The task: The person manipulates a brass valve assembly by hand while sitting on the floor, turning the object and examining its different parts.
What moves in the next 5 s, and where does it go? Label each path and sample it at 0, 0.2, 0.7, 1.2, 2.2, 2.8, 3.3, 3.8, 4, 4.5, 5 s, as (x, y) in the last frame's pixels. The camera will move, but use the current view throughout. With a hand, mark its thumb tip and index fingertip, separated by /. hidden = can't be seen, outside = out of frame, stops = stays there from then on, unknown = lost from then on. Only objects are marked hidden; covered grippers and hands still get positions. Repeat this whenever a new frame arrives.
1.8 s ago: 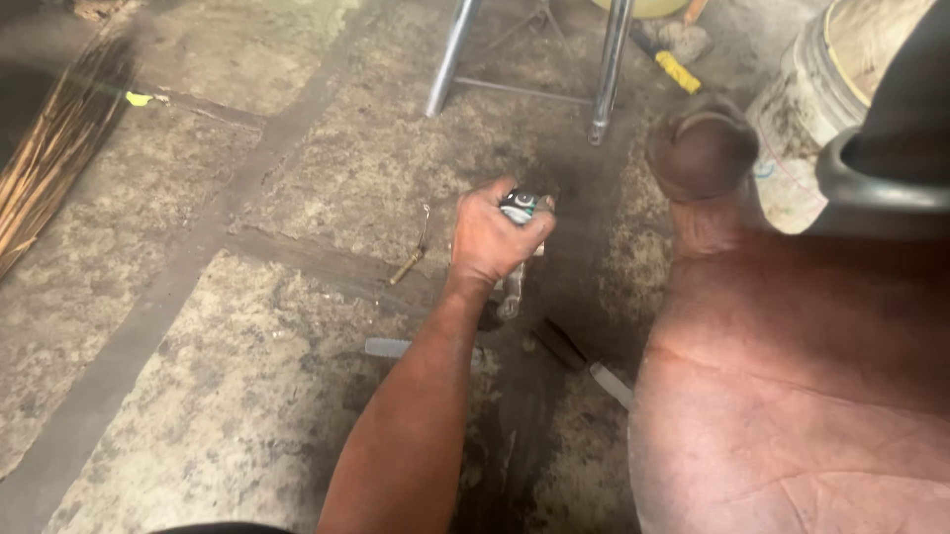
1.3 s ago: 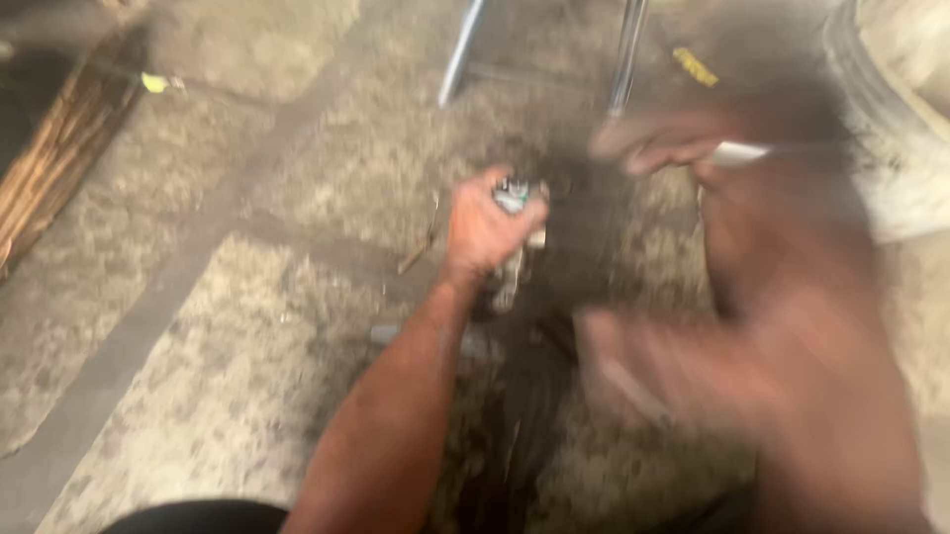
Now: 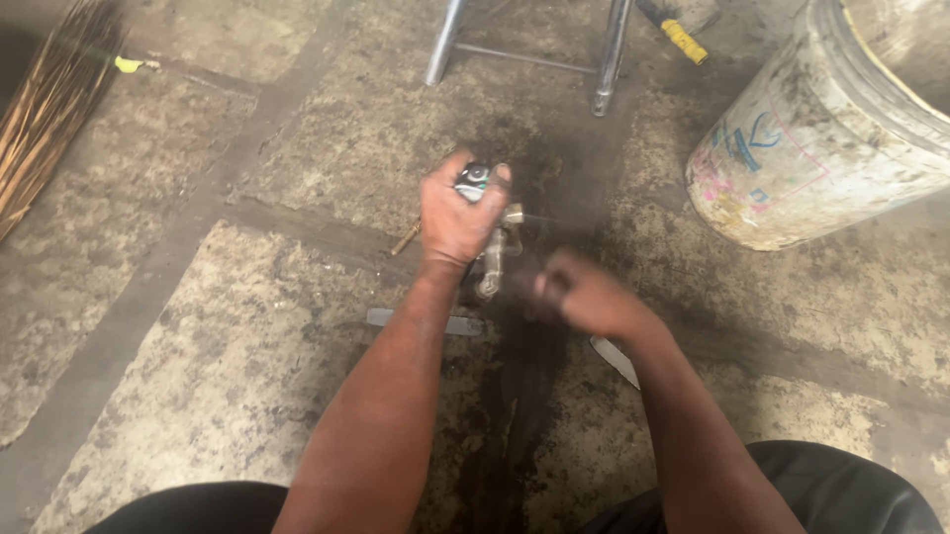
brass and chrome valve assembly: (490, 223) (507, 232) (515, 231) (472, 222) (446, 195) (454, 201) (472, 213) (476, 225) (464, 223) (458, 222) (454, 220)
folded dark brown sandpaper: (540, 289) (557, 234) (572, 220) (508, 177) hidden (491, 201) (506, 184) (558, 186) (563, 198) (513, 210) (530, 250)
left hand: (508, 173)/(484, 193) (536, 194)/(514, 192) (563, 212)/(534, 190) (482, 168)/(469, 181) (449, 154)/(444, 167) (458, 144)/(453, 157) (484, 162)/(474, 177) (485, 169)/(475, 173) (457, 169)/(462, 176) (441, 172)/(453, 163) (417, 161)/(435, 164)
right hand: (539, 289)/(542, 281) (546, 226)/(552, 223) (543, 218)/(548, 208) (505, 181)/(506, 176) (489, 192)/(486, 189) (490, 212)/(487, 192) (505, 196)/(508, 184) (565, 191)/(574, 170) (560, 195)/(550, 188) (509, 222)/(514, 217) (507, 234)/(516, 237)

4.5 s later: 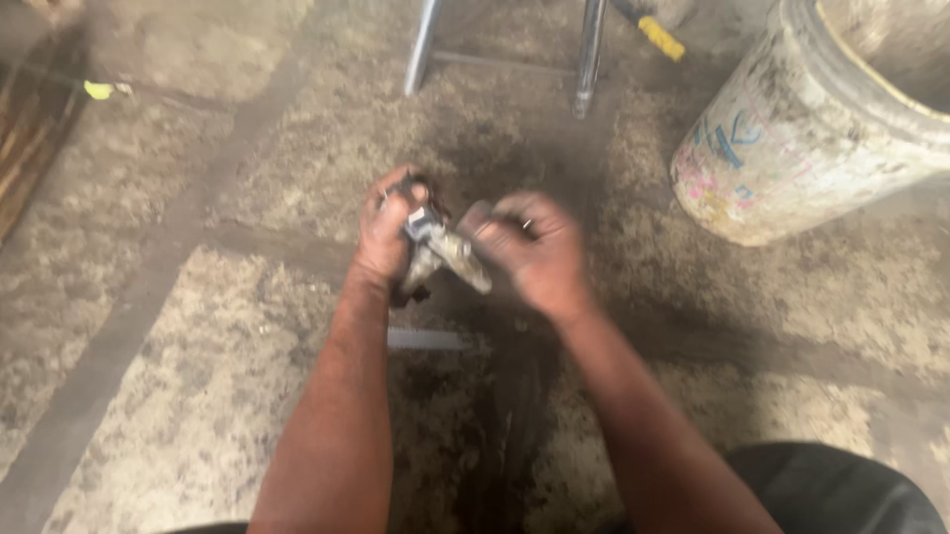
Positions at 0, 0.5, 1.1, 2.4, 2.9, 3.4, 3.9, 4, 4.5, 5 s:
brass and chrome valve assembly: (438, 242) (433, 240) (460, 255) (458, 266) (463, 294) (463, 294) (463, 294) (457, 268) (451, 263) (448, 254)
folded dark brown sandpaper: (491, 231) (512, 270) (507, 245) (444, 228) (445, 245) (458, 252) (503, 212) (493, 233) (460, 236) (454, 228)
left hand: (416, 194)/(429, 183) (391, 184)/(410, 185) (410, 234)/(382, 253) (418, 229)/(373, 241) (620, 438)/(549, 326) outside/(583, 386) (475, 312)/(424, 233) (469, 293)/(425, 239) (462, 273)/(439, 237) (435, 247)/(414, 212)
right hand: (490, 240)/(494, 235) (488, 252)/(498, 254) (487, 230)/(496, 222) (439, 226)/(459, 213) (442, 240)/(453, 232) (453, 244)/(466, 234) (486, 205)/(488, 211) (475, 227)/(482, 228) (450, 234)/(470, 225) (442, 229)/(453, 227)

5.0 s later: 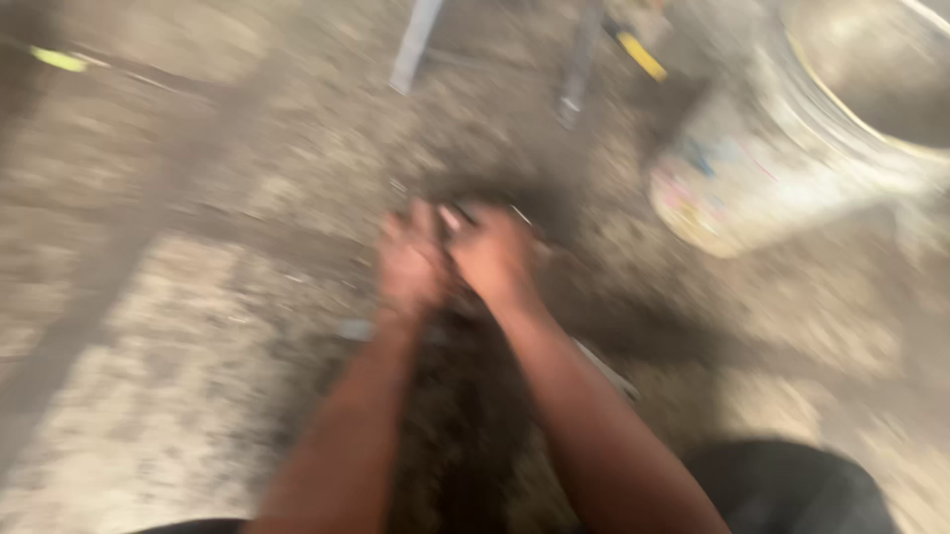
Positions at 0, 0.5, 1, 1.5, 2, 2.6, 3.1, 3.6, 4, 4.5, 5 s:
brass and chrome valve assembly: (453, 245) (469, 237) (466, 251) (477, 253) (468, 250) (479, 252) (495, 265) (501, 255) (501, 252) (502, 260) (509, 254)
folded dark brown sandpaper: (462, 220) (464, 208) (472, 238) (470, 224) (473, 221) (464, 212) (500, 237) (559, 231) (544, 272) (522, 238) (546, 250)
left hand: (439, 238)/(421, 201) (453, 239)/(424, 193) (460, 270)/(426, 211) (473, 260)/(432, 194) (471, 265)/(427, 203) (486, 267)/(443, 193) (494, 280)/(446, 206) (508, 284)/(471, 229) (504, 280)/(479, 250) (502, 281)/(483, 257) (519, 281)/(500, 251)
right hand: (450, 219)/(460, 219) (455, 211)/(469, 201) (466, 240)/(471, 225) (461, 232)/(474, 222) (457, 231)/(465, 218) (454, 221)/(461, 217) (478, 243)/(485, 235) (542, 220)/(546, 214) (534, 247)/(539, 249) (515, 221)/(531, 226) (530, 238)/(534, 244)

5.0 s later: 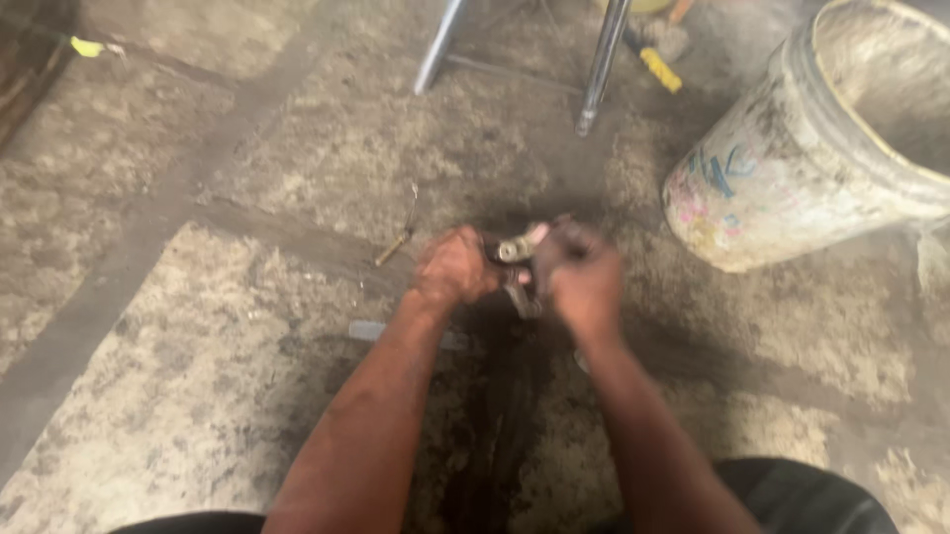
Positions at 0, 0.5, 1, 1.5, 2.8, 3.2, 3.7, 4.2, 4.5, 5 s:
brass and chrome valve assembly: (514, 252) (515, 253) (524, 241) (509, 252) (520, 257) (528, 250) (527, 229) (525, 228) stops
folded dark brown sandpaper: (551, 249) (535, 237) (536, 263) (529, 235) (533, 276) (608, 252) (553, 250) (550, 233) (548, 242) (550, 242)
left hand: (523, 279)/(504, 249) (500, 270)/(489, 257) (487, 265)/(484, 251) (497, 275)/(488, 258) (491, 272)/(476, 259) (532, 276)/(493, 274) (531, 255)/(517, 236) (508, 268)/(491, 243) (509, 274)/(490, 243) (499, 265)/(473, 246)
right hand: (535, 236)/(539, 242) (518, 234)/(523, 232) (521, 234)/(526, 232) (516, 230)/(526, 226) (521, 248)/(528, 238) (589, 233)/(589, 236) (538, 243)/(541, 242) (534, 227)/(538, 235) (534, 231)/(536, 237) (527, 233)/(536, 242)

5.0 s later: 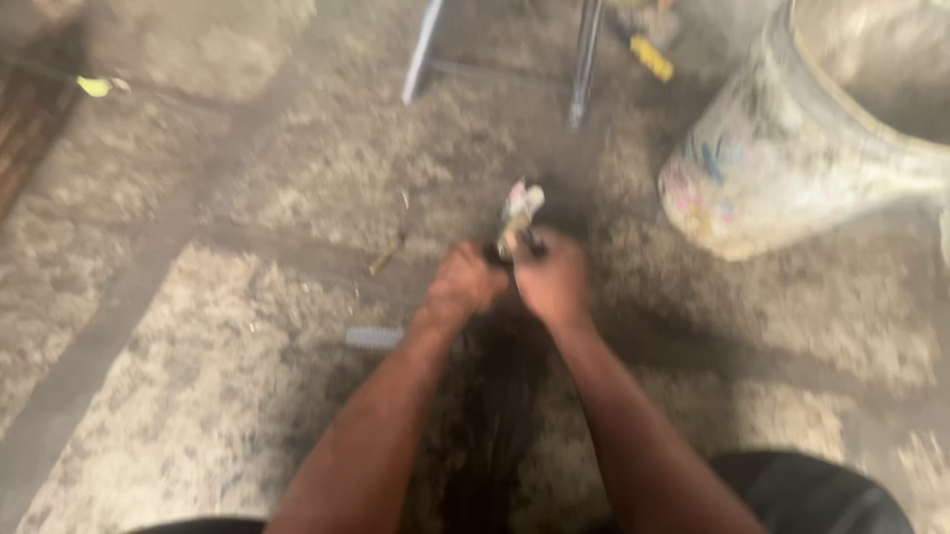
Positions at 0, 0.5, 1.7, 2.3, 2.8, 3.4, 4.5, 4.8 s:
folded dark brown sandpaper: (530, 246) (524, 270) (527, 256) (528, 250) (557, 244) (533, 255) (514, 242) (511, 246)
left hand: (491, 271)/(465, 254) (488, 269)/(458, 262) (494, 275)/(467, 261) (498, 269)/(474, 251) (499, 263)/(476, 250) (506, 265)/(498, 238) (494, 276)/(482, 254) (481, 278)/(469, 277)
right hand: (506, 239)/(517, 247) (506, 250)/(514, 251) (508, 244)/(515, 254) (513, 241)/(518, 239) (537, 247)/(545, 237) (520, 239)/(516, 239) (504, 229)/(512, 244) (502, 240)/(511, 260)

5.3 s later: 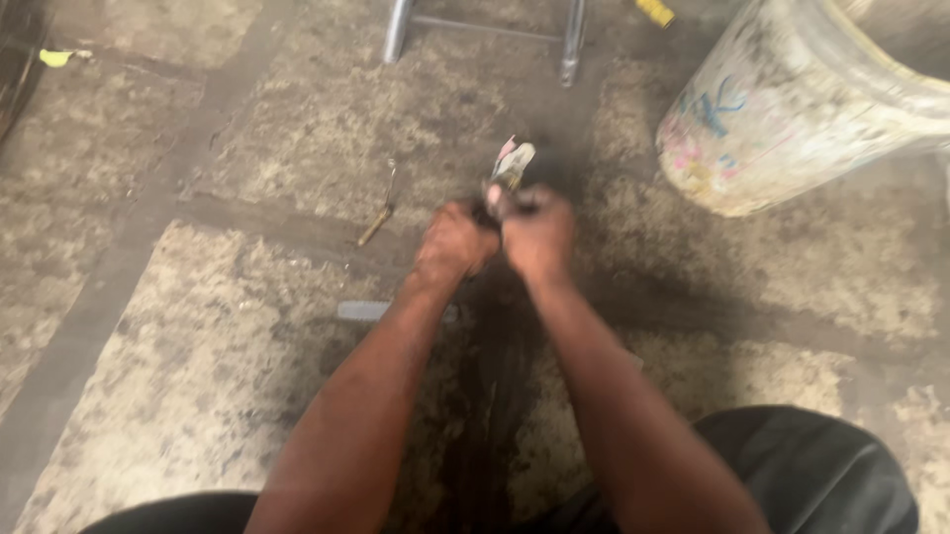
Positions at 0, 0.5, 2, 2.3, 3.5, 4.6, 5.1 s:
brass and chrome valve assembly: (503, 187) (492, 189) (493, 207) (495, 213) (497, 206) stops
folded dark brown sandpaper: (511, 206) (502, 198) (495, 221) (582, 222) (579, 255) hidden (605, 261)
flat metal blade with notched end: (594, 341) (594, 341) (594, 341) (594, 341) (594, 341) (572, 243) (546, 189)
left hand: (486, 234)/(454, 220) (472, 248)/(452, 239) (476, 252)/(462, 230) (498, 240)/(481, 224) (503, 233)/(490, 213) (504, 233)/(489, 208) (503, 229)/(493, 204)
right hand: (495, 200)/(508, 214) (490, 205)/(505, 224) (481, 215)/(500, 219) (561, 209)/(564, 219) (584, 289)/(607, 265) (568, 255)/(554, 247) (524, 207)/(526, 184)

